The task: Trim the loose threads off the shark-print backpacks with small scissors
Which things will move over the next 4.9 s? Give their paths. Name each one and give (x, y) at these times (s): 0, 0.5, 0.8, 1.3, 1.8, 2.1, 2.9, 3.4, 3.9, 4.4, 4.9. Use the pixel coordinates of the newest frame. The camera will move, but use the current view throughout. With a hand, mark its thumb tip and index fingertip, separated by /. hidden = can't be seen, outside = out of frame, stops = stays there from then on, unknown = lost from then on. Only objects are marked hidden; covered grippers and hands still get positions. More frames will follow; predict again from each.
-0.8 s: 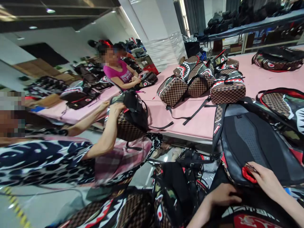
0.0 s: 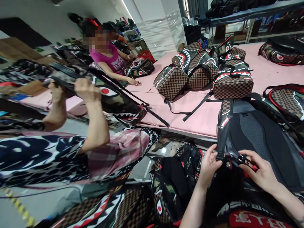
checkered shark-print backpack with black padded back: (259, 142) (259, 138) (261, 137) (264, 139) (265, 138) (265, 139) (260, 139) (263, 139) (264, 139) stops
small thread scissors: (244, 160) (244, 158) (244, 157) (242, 154) (241, 150) (234, 139) (236, 145) (232, 147) (230, 145) (235, 142) (232, 145)
left hand: (221, 162)/(215, 147) (223, 152)/(222, 153) (227, 153)/(226, 156) (224, 152)/(223, 154) (216, 150)/(220, 156) (230, 155)/(223, 147) (221, 152)/(221, 150) (223, 152)/(223, 150) (225, 152)/(225, 149) (225, 152)/(224, 150) (227, 153)/(227, 151)
right hand: (241, 164)/(240, 155) (241, 161)/(238, 157) (243, 160)/(240, 157) (240, 158)/(239, 155) (241, 152)/(239, 150) (229, 143)/(230, 142) (235, 145)/(233, 144) (234, 147)/(232, 147) (232, 146)/(231, 146) (233, 143)/(232, 142) (233, 146)/(232, 146)

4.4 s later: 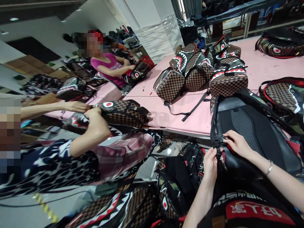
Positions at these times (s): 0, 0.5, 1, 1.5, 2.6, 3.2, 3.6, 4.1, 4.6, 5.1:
small thread scissors: (226, 139) (224, 141) (225, 142) (227, 144) (225, 142) (230, 142) (228, 148) (246, 160) (228, 150) (231, 142)
left hand: (217, 149)/(218, 147) (219, 149)/(220, 148) (218, 149)/(219, 147) (219, 148)/(220, 145) (219, 148)/(220, 146) (221, 149)/(220, 146) (220, 151)/(219, 145) (220, 149)/(220, 144) (220, 150)/(219, 144) (225, 153)/(218, 145)
right hand: (225, 139)/(224, 139) (224, 142)/(224, 142) (227, 144)/(226, 143) (224, 146)/(225, 145) (228, 144)/(227, 144) (229, 143)/(228, 143) (224, 148)/(227, 151) (235, 160)/(239, 167) (229, 150)/(223, 146) (225, 143)/(227, 150)

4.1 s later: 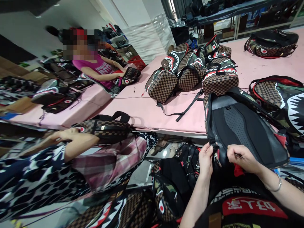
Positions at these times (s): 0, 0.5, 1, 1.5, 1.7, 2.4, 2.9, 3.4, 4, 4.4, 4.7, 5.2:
small thread scissors: (237, 155) (222, 147) (223, 139) (223, 144) (223, 145) (231, 140) (229, 158) (228, 157) (227, 156) (229, 149) (223, 148) (222, 142)
left hand: (214, 147)/(213, 142) (214, 147)/(213, 142) (219, 150)/(211, 143) (217, 150)/(217, 147) (217, 153)/(217, 150) (219, 153)/(218, 151) (219, 151)/(219, 148) (218, 151)/(219, 148) (218, 151)/(219, 147) (219, 151)/(220, 147) (218, 151)/(219, 152) (221, 153)/(220, 151)
right hand: (227, 156)/(231, 162) (222, 147)/(217, 144) (218, 140)/(221, 147) (220, 147)/(221, 147) (220, 149)/(221, 149) (230, 147)/(227, 147) (225, 159)/(225, 161) (224, 158)/(224, 159) (224, 157)/(223, 159) (225, 150)/(224, 150) (219, 149)/(218, 151) (219, 145)/(221, 151)

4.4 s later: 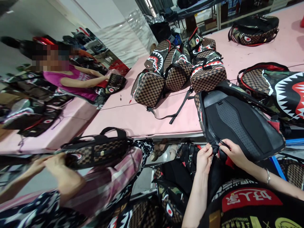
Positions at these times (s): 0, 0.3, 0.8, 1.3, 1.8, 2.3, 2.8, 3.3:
small thread scissors: (224, 145) (218, 144) (216, 139) (221, 144) (220, 140) (223, 144) (226, 139) (226, 152)
right hand: (220, 147)/(219, 146) (214, 146)/(214, 148) (214, 142)/(217, 147) (217, 146)/(217, 146) (216, 143)/(219, 148) (218, 145)/(216, 143) (222, 140)/(221, 140) (227, 155)/(223, 151)

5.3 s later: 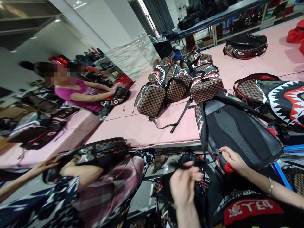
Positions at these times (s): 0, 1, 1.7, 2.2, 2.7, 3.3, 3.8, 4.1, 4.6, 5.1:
checkered shark-print backpack with black padded back: (237, 134) (237, 134) (237, 134) (237, 135) (237, 135) (237, 135) (237, 141) stops
small thread scissors: (220, 152) (241, 155) (233, 142) (240, 152) (238, 154) (244, 143) (221, 132) (223, 132) (223, 132) (220, 129)
left hand: (198, 162)/(202, 164) (227, 159)/(226, 168) (230, 159)/(231, 159) (223, 158)/(223, 157) (226, 160)/(227, 158) (196, 154)/(208, 164) (206, 132)/(207, 129) (210, 133)/(209, 128) stops
right hand: (222, 153)/(220, 154) (236, 159)/(233, 155) (228, 149)/(230, 152) (240, 156)/(235, 149) (240, 158)/(234, 153) (244, 147)/(240, 144) (220, 133)/(221, 136) (221, 133)/(222, 134) (221, 132)/(222, 132) (220, 132)/(220, 130)

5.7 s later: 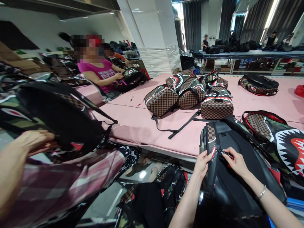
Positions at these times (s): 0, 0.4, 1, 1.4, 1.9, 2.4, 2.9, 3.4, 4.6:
checkered shark-print backpack with black padded back: (240, 171) (240, 169) (239, 169) (238, 169) (236, 167) (235, 167) stops
small thread scissors: (225, 153) (224, 151) (223, 147) (223, 145) (219, 142) (217, 141) (214, 144) (211, 145) (211, 144)
left hand: (214, 155)/(215, 150) (213, 156)/(214, 151) (210, 155)/(212, 152) (210, 162)/(208, 151) (209, 162)/(208, 151) (209, 162)/(208, 151) (210, 162)/(209, 151) (209, 161)/(208, 150) (208, 159)/(208, 150)
right hand: (224, 155)/(223, 154) (225, 154)/(225, 154) (222, 148)/(222, 149) (221, 147)/(222, 147) (217, 145)/(217, 144) (216, 145)/(216, 144) (213, 149)/(213, 147) (210, 148)/(210, 147) (212, 147)/(210, 145)

